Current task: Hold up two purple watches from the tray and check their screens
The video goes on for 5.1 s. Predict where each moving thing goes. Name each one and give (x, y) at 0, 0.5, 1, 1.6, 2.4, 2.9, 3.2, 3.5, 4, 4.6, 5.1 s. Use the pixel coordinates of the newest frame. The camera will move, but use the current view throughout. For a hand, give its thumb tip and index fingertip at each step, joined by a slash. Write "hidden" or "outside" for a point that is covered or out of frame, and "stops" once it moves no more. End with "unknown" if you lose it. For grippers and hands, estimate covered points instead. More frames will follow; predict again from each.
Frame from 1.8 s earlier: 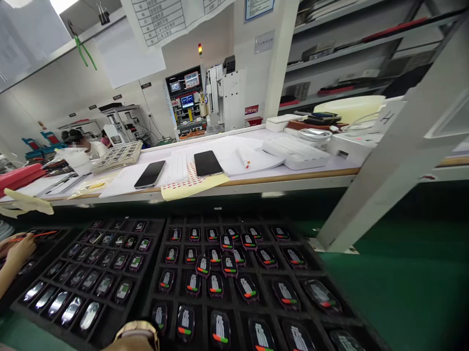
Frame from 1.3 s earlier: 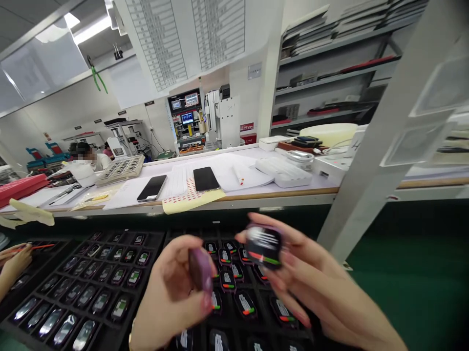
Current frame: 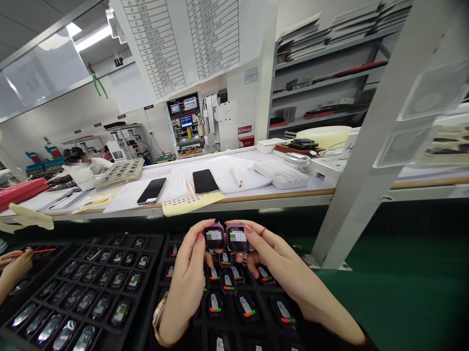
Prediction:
left hand: (201, 232)/(212, 222) (219, 242)/(213, 222) (226, 247)/(216, 223) (224, 245)/(216, 223) (219, 241)/(212, 221) (217, 240)/(212, 222) (217, 241)/(213, 223) (214, 236)/(212, 223) (219, 242)/(212, 221) (214, 238)/(210, 226) (219, 239)/(212, 225)
right hand: (241, 224)/(226, 227) (245, 222)/(226, 224) (245, 223)/(229, 226) (241, 227)/(226, 223) (236, 247)/(225, 220) (236, 243)/(226, 221) (236, 243)/(226, 222) (234, 240)/(223, 224) (231, 243)/(225, 223) (236, 234)/(224, 224) (234, 240)/(224, 223)

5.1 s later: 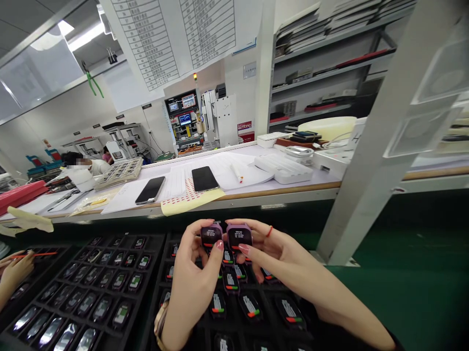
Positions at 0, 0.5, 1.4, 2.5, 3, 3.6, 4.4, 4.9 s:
left hand: (218, 239)/(211, 224) (213, 234)/(210, 220) (211, 233)/(209, 221) (209, 231)/(210, 221) (191, 229)/(207, 223) (192, 229)/(208, 222) (222, 243)/(207, 220) (220, 240)/(204, 216)
right hand: (234, 240)/(224, 222) (239, 229)/(225, 221) (246, 219)/(227, 220) (243, 224)/(228, 220) (248, 218)/(228, 218) stops

